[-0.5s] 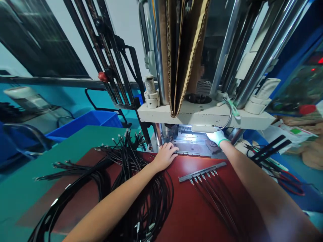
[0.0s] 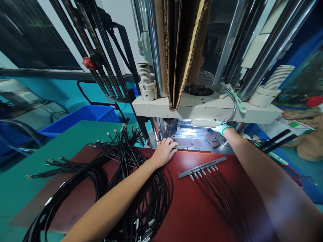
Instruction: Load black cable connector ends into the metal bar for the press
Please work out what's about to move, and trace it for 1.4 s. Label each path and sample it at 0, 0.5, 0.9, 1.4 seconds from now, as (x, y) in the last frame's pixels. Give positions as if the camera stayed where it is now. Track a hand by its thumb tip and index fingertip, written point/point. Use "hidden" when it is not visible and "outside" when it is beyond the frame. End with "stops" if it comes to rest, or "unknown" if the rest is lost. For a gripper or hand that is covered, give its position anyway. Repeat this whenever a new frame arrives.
small black plastic scrap: hidden hidden (280, 185) outside
right hand: (205, 120)/(206, 117) (201, 123)/(204, 120) (266, 178)/(270, 168) outside

